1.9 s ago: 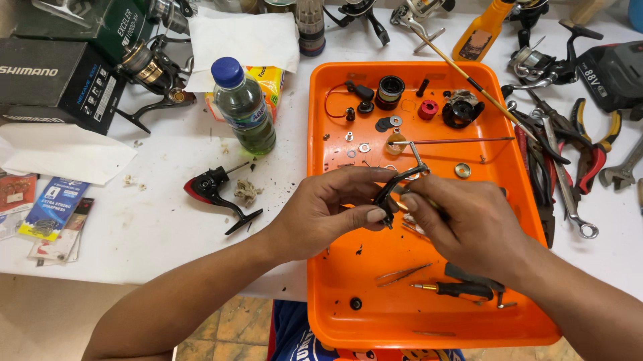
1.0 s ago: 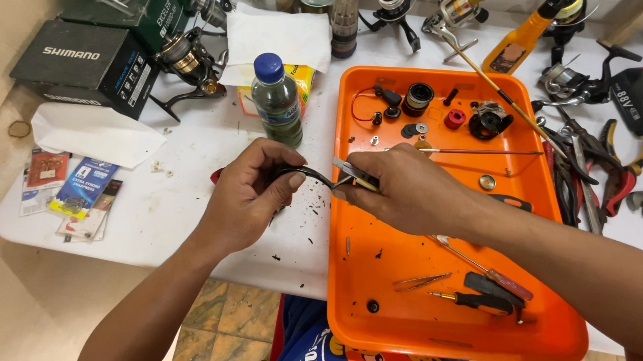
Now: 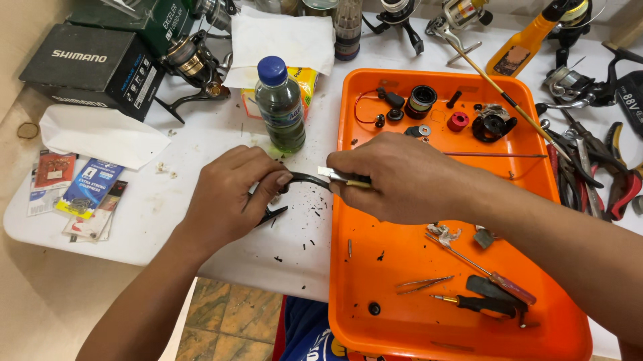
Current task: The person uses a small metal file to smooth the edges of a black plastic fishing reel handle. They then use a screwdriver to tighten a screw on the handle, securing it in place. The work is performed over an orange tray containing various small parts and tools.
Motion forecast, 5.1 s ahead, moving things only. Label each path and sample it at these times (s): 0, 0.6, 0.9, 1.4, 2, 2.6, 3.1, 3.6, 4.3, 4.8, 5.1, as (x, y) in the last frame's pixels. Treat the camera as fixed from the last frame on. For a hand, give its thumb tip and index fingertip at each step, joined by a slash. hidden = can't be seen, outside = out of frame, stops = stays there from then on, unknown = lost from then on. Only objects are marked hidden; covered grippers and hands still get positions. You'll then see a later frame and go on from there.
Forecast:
black fishing reel handle: (299, 178) (313, 197) (296, 198) (310, 199) (328, 196) (399, 203) (428, 220) (428, 223) (422, 222) stops
yellow and black utility knife: (357, 182) (354, 189) (347, 192) (353, 187) (367, 169) (479, 205) (477, 227) (470, 228) (505, 226) (535, 228) (536, 229)
left hand: (287, 170)/(286, 178) (309, 197)/(312, 194) (325, 210)/(324, 181) (317, 198)/(318, 194) (335, 211)/(330, 168) (395, 226)/(413, 217) (420, 259)/(437, 220) (419, 269)/(438, 218) (420, 266)/(425, 216) (427, 260)/(415, 222) (428, 260)/(416, 224)
right hand: (343, 186)/(360, 192) (335, 196)/(355, 204) (333, 198)/(352, 208) (335, 195)/(355, 205) (336, 181)/(349, 204) (448, 183)/(458, 201) (465, 231)/(458, 219) (459, 233)/(452, 221) (452, 238)/(450, 225) (458, 218)/(451, 222) (460, 221)/(451, 225)

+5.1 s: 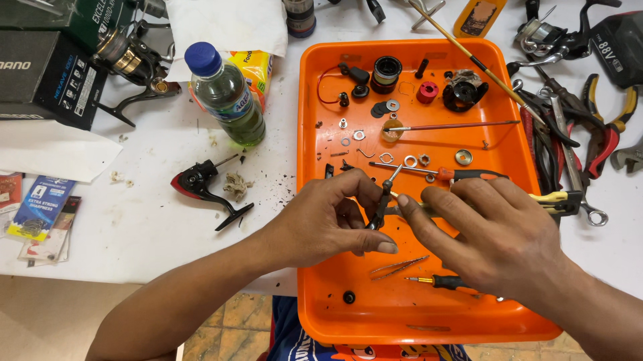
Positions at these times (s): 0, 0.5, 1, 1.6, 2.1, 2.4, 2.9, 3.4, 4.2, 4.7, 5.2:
black fishing reel handle: (381, 208) (387, 211) (378, 212) (382, 225) (381, 230) (381, 229) (368, 198) (367, 207) (373, 215) (372, 222) (373, 223)
yellow and black utility knife: (497, 206) (484, 210) (454, 214) (479, 215) (478, 219) (477, 218) (455, 198) (446, 223) (427, 222) stops
black and orange screwdriver with gold collar: (450, 282) (450, 282) (450, 282) (450, 282) (450, 282) (450, 282) (450, 282) (445, 283) (460, 216) (452, 235) (446, 239)
left hand: (390, 249)/(379, 211) (376, 225)/(381, 202) (376, 231)/(365, 214) (381, 252)/(370, 228) (382, 257)/(374, 233) (383, 256)/(372, 232) (362, 217)/(362, 194) (364, 224)/(362, 207) (363, 233)/(368, 216) (375, 238)/(378, 217) (372, 236)/(381, 219)
right hand: (420, 204)/(412, 209) (444, 193)/(440, 161) (436, 217)/(430, 202) (427, 217)/(416, 218) (426, 226)/(413, 222) (428, 236)/(414, 220) (449, 207)/(447, 188) (435, 280)/(460, 264) (454, 233)/(443, 199) (440, 247)/(442, 220) (436, 246)/(432, 223)

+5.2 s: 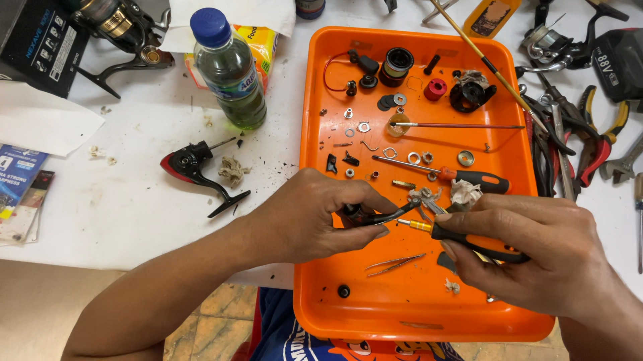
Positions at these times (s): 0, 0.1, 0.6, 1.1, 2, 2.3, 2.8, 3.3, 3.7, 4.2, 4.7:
left hand: (380, 231)/(390, 214) (382, 232)/(390, 215) (381, 233)/(390, 216) (385, 236)/(394, 222) (383, 247)/(396, 217) (383, 247)/(393, 220) (385, 240)/(392, 219) (384, 246)/(394, 221) (386, 243)/(396, 220) (387, 240)/(393, 220) (389, 249)/(384, 233)
right hand: (445, 245)/(443, 221) (444, 244)/(442, 222) (444, 244)/(436, 221) (439, 244)/(434, 235) (455, 250)/(449, 240) (450, 256)/(440, 245) (449, 248)/(428, 242) (451, 246)/(439, 231) (443, 247)/(439, 229) (433, 243)/(429, 227) (432, 239)/(423, 220)

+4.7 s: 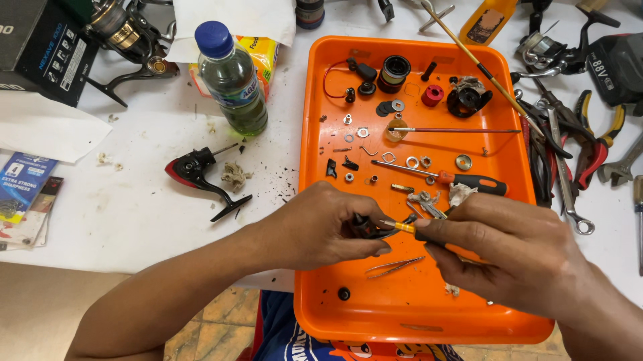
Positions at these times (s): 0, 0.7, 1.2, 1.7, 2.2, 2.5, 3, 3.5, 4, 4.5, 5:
black fishing reel handle: (382, 233) (383, 209) (382, 206) (383, 210) stops
black and orange screwdriver with gold collar: (446, 241) (482, 235) (467, 232) (465, 225) (455, 226) (448, 225) (465, 223) stops
left hand: (388, 251)/(383, 235) (385, 229)/(400, 194) (385, 221)/(400, 190) (386, 221)/(403, 194) (388, 222)/(403, 197) (387, 221)/(399, 194) (385, 222)/(395, 196) (386, 226)/(395, 199) (386, 226)/(396, 198) (387, 230)/(398, 203) (385, 231)/(397, 211)
right hand: (430, 240)/(420, 222) (462, 252)/(471, 217) (449, 234)/(470, 212) (448, 226)/(465, 206) (437, 226)/(449, 211) (432, 228)/(438, 210) (450, 223)/(466, 206) (447, 224)/(462, 206) (450, 220)/(464, 205) (454, 218)/(467, 203) (445, 225)/(463, 207)

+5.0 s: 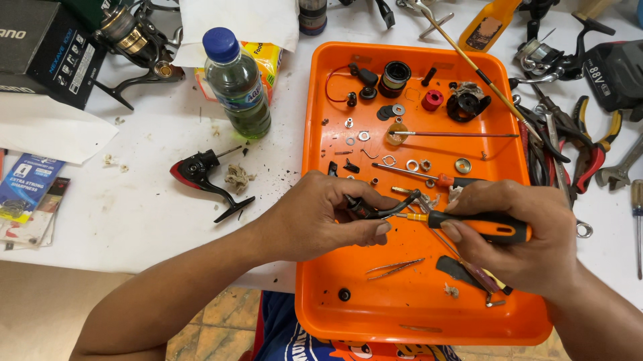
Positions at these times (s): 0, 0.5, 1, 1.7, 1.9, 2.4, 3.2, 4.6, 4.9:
black and orange screwdriver with gold collar: (463, 224) (463, 223) (461, 226) (464, 222) (463, 221) (473, 226) (465, 230) (454, 225) (441, 246)
left hand: (386, 232)/(398, 212) (388, 231)/(399, 210) (386, 230)/(398, 203) (386, 227)/(399, 201) (388, 232)/(399, 208) (386, 236)/(394, 220) (382, 236)/(395, 221) (372, 240)/(375, 215) (370, 202)/(367, 211)
right hand: (445, 226)/(463, 209) (450, 221)/(459, 207) (444, 226)/(454, 215) (450, 222)/(462, 207) (450, 221)/(460, 206) (454, 238)/(451, 213) (447, 239)/(442, 216) (450, 241)/(432, 218) (429, 264)/(418, 238)

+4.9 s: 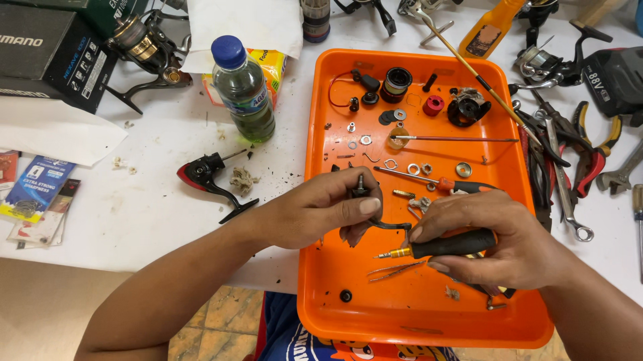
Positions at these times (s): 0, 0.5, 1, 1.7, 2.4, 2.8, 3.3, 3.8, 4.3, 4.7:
black fishing reel handle: (376, 223) (359, 232) (358, 239) (357, 241) (357, 242) (356, 243) (356, 242) (357, 241) (385, 201) (393, 208)
black and orange screwdriver with gold collar: (441, 247) (428, 252) (422, 257) (420, 256) (423, 258) (417, 256) (417, 256) (417, 259) (465, 193) (457, 196)
left hand: (372, 203)/(369, 212) (389, 201)/(357, 217) (392, 212)/(357, 224) (391, 214)/(358, 228) (391, 215)/(357, 229) (391, 216)/(358, 230) (390, 216)/(358, 230) (391, 212)/(359, 227) (378, 197)/(388, 195) (389, 215)/(393, 207)
right hand: (429, 264)/(419, 238) (413, 255)/(400, 237) (408, 257)/(395, 245) (407, 258)/(395, 245) (410, 259)/(395, 248) (404, 257)/(386, 247) (407, 259)/(387, 248) (407, 263)/(386, 250) (457, 206)/(449, 183) (434, 203)/(443, 192)

